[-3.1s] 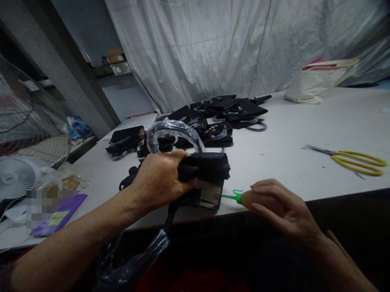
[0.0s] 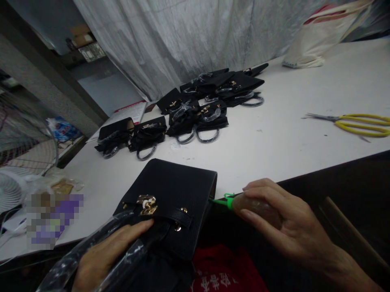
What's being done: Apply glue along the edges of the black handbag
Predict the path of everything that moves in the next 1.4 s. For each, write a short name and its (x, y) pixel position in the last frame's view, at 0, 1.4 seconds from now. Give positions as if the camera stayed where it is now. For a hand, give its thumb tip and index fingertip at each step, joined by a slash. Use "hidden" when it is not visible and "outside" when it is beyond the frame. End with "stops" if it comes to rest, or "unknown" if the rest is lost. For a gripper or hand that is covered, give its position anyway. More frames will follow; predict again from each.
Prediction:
glue bottle with green nozzle: (253, 209) (257, 234)
left hand: (134, 248)/(147, 223) (144, 241)/(155, 218)
right hand: (247, 210)/(245, 201) (252, 234)/(246, 219)

